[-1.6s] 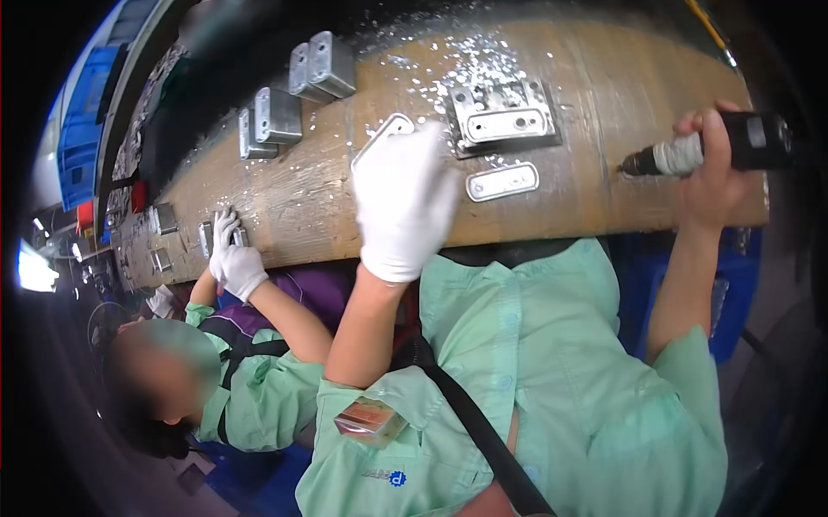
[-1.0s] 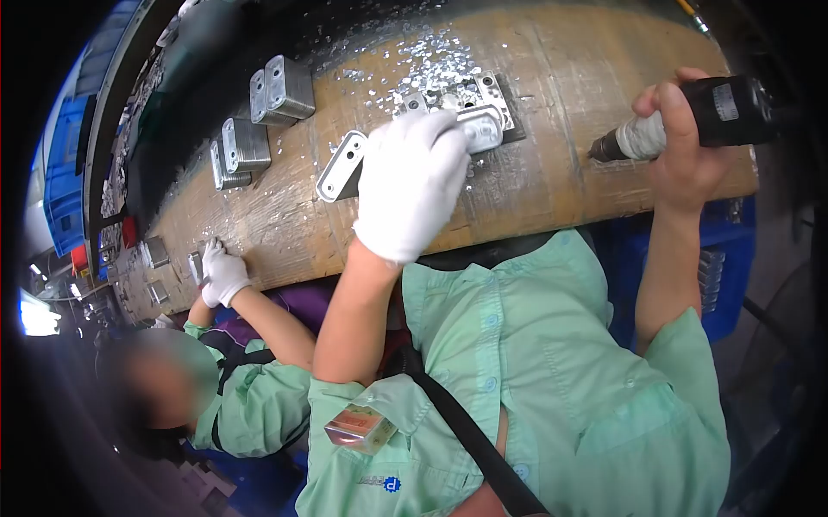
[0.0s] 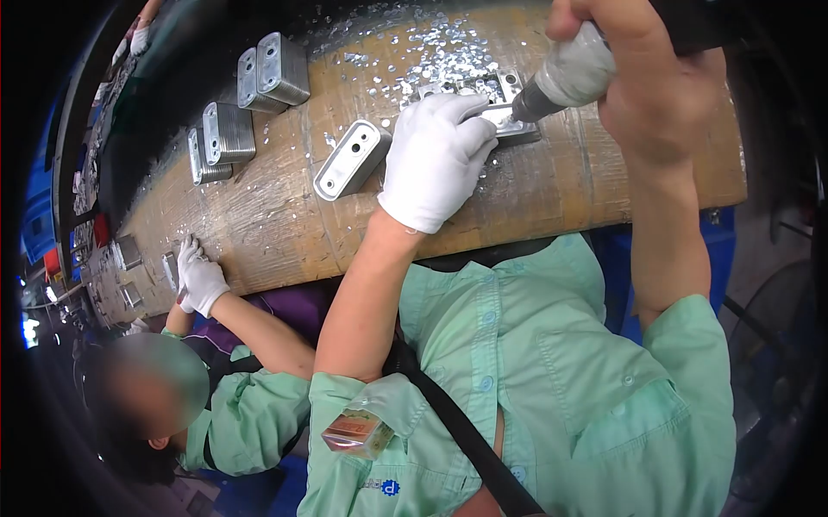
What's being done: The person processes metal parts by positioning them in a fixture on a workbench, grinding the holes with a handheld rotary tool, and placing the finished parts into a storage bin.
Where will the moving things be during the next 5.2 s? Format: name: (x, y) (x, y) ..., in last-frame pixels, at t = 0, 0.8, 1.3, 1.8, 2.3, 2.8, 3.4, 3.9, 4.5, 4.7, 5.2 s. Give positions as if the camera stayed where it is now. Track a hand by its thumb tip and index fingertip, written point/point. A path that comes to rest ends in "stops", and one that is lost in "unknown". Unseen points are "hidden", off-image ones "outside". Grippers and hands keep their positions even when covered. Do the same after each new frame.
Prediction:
black rotary tool with taped grip: (595, 54) (556, 43) (521, 38) (471, 65) (686, 95) (679, 121) (684, 130) (693, 127) (663, 104) stops
oblong metal plate: (497, 121) (496, 128) (481, 129) (476, 129) (491, 127) (336, 161) (340, 157) (267, 159) hidden hidden hidden
stack of oblong metal plates: (353, 160) (353, 160) (353, 160) (353, 160) (353, 160) (353, 160) (354, 158) (287, 154) (260, 165) (282, 166) (271, 165)
left hand: (485, 141)/(486, 129) (487, 144)/(483, 130) (457, 137)/(441, 64) (456, 141)/(433, 67) (487, 140)/(475, 67) (338, 176)/(294, 126) (364, 185)/(331, 165) (299, 179)/(270, 169) (271, 199)/(230, 187) (335, 205)/(302, 184) (354, 219)/(326, 197)
right hand: outside outside outside (382, 13)/outside (716, 65)/(716, 44) (696, 90)/(699, 79) (706, 93)/(704, 80) (710, 87)/(709, 80) (690, 113)/(712, 102) (723, 243)/(729, 247) (656, 291)/(663, 308)

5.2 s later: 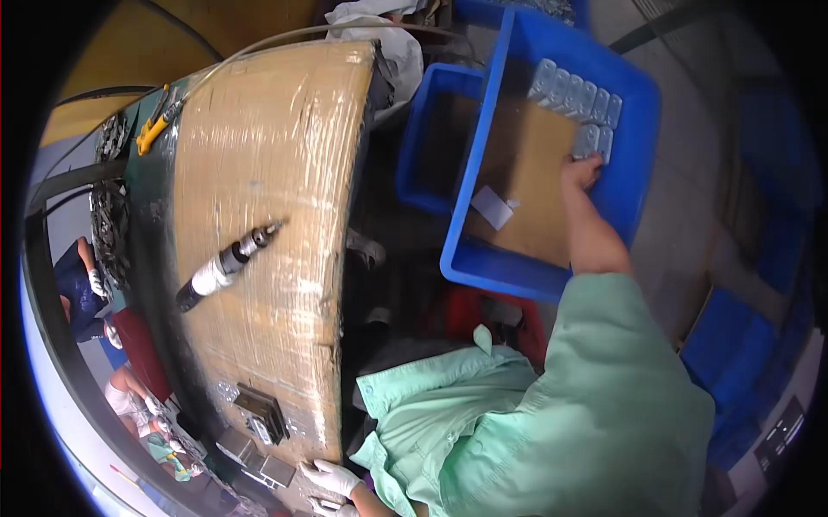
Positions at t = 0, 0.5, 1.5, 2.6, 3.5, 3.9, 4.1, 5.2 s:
black rotary tool with taped grip: (225, 266) (225, 266) (225, 266) (225, 266) (225, 266) (225, 266) (209, 267) (207, 339)
stack of oblong metal plates: (586, 141) (580, 139) (529, 170) (325, 485) (297, 460) (301, 436) (295, 426) (290, 431)
oblong metal plate: hidden hidden hidden hidden hidden hidden (295, 423) (258, 449)
left hand: (313, 462)/(299, 463) (312, 465)/(299, 461) (302, 450)/(281, 446) (336, 484)/(292, 444) (311, 443)/(278, 448) (316, 436)/(287, 438) (309, 428)/(282, 433) (271, 454)/(252, 453)
right hand: (567, 155)/(595, 153) (564, 148)/(589, 151) (517, 185)/(537, 168) (331, 493)/(316, 467) (286, 460)/(281, 433) (250, 428)/(241, 397) (183, 343)/(159, 313) (197, 430)/(171, 405)

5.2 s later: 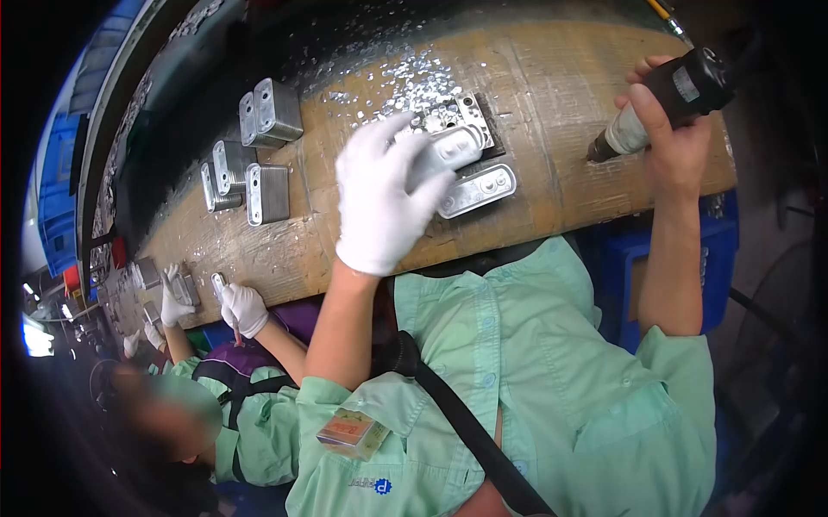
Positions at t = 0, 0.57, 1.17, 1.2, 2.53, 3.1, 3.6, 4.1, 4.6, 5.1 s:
black rotary tool with taped grip: (657, 106) (616, 78) (538, 66) (536, 66) (540, 68) (506, 64) (455, 71) (530, 67) (675, 137) (629, 147)
oblong metal plate: (445, 153) (450, 143) (455, 142) (455, 142) (452, 141) (448, 142) (442, 146) (442, 145) (353, 182) (347, 194)
left hand: (438, 178)/(426, 143) (452, 161)/(443, 128) (454, 159)/(442, 127) (455, 159)/(442, 127) (454, 158)/(441, 125) (452, 162)/(440, 124) (428, 167)/(414, 127) (435, 162)/(422, 127) (359, 190)/(337, 170) (471, 217)/(457, 170)
right hand: (632, 87)/(647, 54) outside (439, 5)/outside (440, 5)/outside (442, 13)/outside (398, 23)/outside (317, 53)/outside (464, 1)/outside (711, 96)/(704, 50) (634, 118)/(621, 32)

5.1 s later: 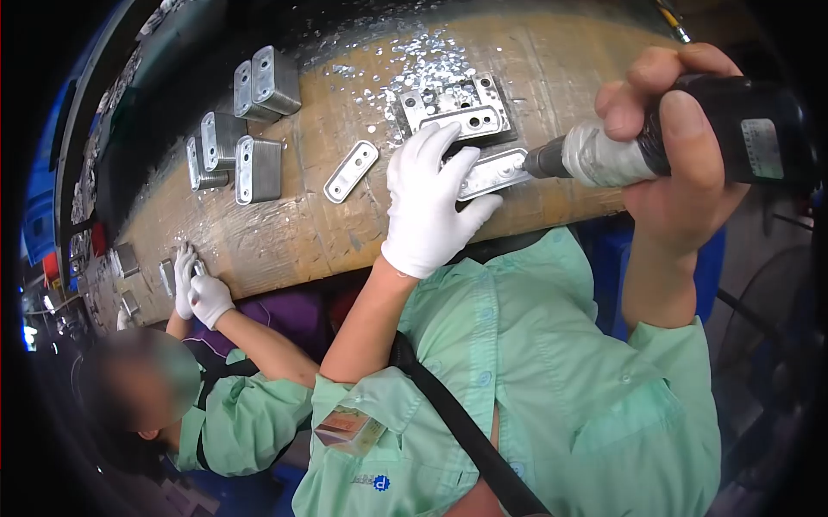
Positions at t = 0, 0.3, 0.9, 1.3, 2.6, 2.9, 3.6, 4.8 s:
black rotary tool with taped grip: (653, 145) (688, 139) (566, 58) (522, 48) (408, 59) (401, 65) (676, 119) (615, 79)
oblong metal plate: (492, 173) (464, 148) (460, 126) (463, 126) (462, 129) (464, 128) (349, 173) (347, 173)
oblong metal plate: hidden (488, 175) (488, 175) (488, 175) (488, 175) (488, 175) (488, 175) (462, 126)
left hand: (484, 202)/(475, 152) (463, 170)/(446, 129) (456, 145)/(447, 109) (458, 145)/(448, 109) (457, 150)/(441, 111) (458, 148)/(443, 110) (355, 190)/(332, 167) (460, 143)/(460, 129)
right hand: (692, 122)/(688, 45) (776, 142)/(757, 74) (613, 10)/outside outside outside (361, 0)/outside (739, 92)/(732, 62) (679, 36)/outside

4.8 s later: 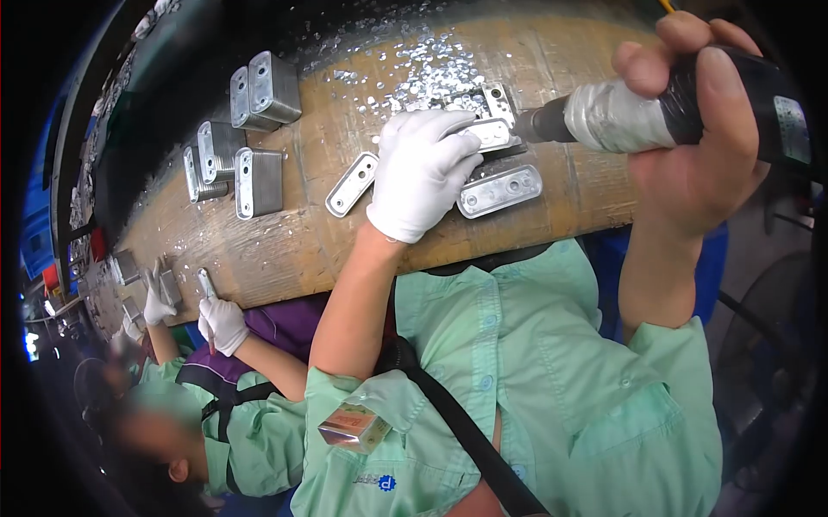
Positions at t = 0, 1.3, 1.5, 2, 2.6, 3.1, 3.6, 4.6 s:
black rotary tool with taped grip: (653, 112) (520, 70) (517, 63) (437, 85) (443, 83) (695, 143) (688, 151) (616, 90)
oblong metal plate: (475, 138) (475, 138) (468, 137) (464, 141) (464, 140) (388, 144) (344, 188) (344, 188)
oblong metal plate: (499, 191) (499, 191) (499, 191) (499, 191) (499, 191) (499, 191) (499, 191) (476, 137)
left hand: (473, 158)/(473, 144) (475, 159)/(467, 149) (458, 155)/(446, 110) (450, 159)/(422, 99) (452, 159)/(429, 97) (396, 163)/(350, 107) (462, 221)/(458, 162) (469, 158)/(472, 109)
right hand: (725, 77)/(718, 22) outside outside outside outside (751, 116)/(740, 84) (749, 129)/(744, 92) (676, 52)/outside

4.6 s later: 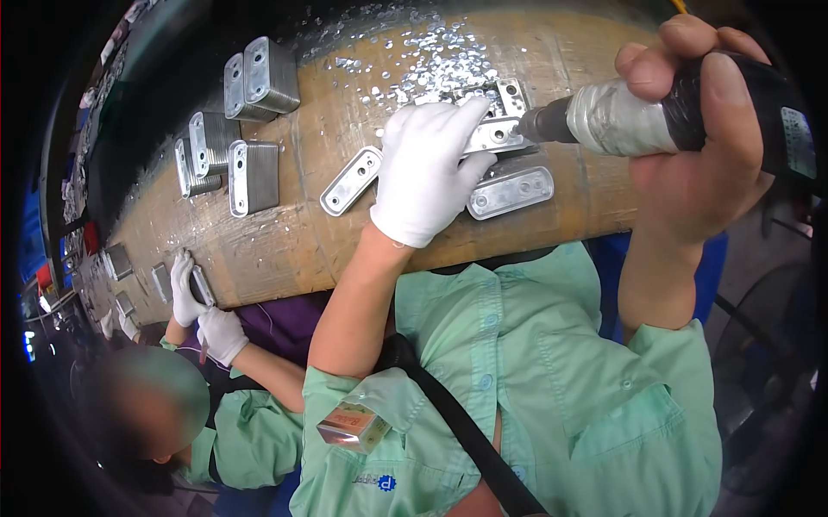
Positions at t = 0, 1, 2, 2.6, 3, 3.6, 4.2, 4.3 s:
black rotary tool with taped grip: (660, 115) (570, 90) (484, 90) (470, 91) (445, 111) (711, 170) stops
oblong metal plate: (489, 136) (489, 135) (480, 142) (474, 142) (475, 141) (489, 157) (397, 181) (351, 175)
left hand: (482, 159)/(489, 108) (483, 157)/(480, 102) (457, 161)/(437, 98) (455, 160)/(438, 98) (457, 158)/(442, 96) (474, 180)/(446, 81) (409, 216)/(324, 133) (362, 194)/(303, 147)
right hand: (729, 89)/(716, 30) (580, 2)/outside outside outside outside (734, 136)/(741, 122) (732, 134)/(734, 121) (732, 133)/(732, 120)

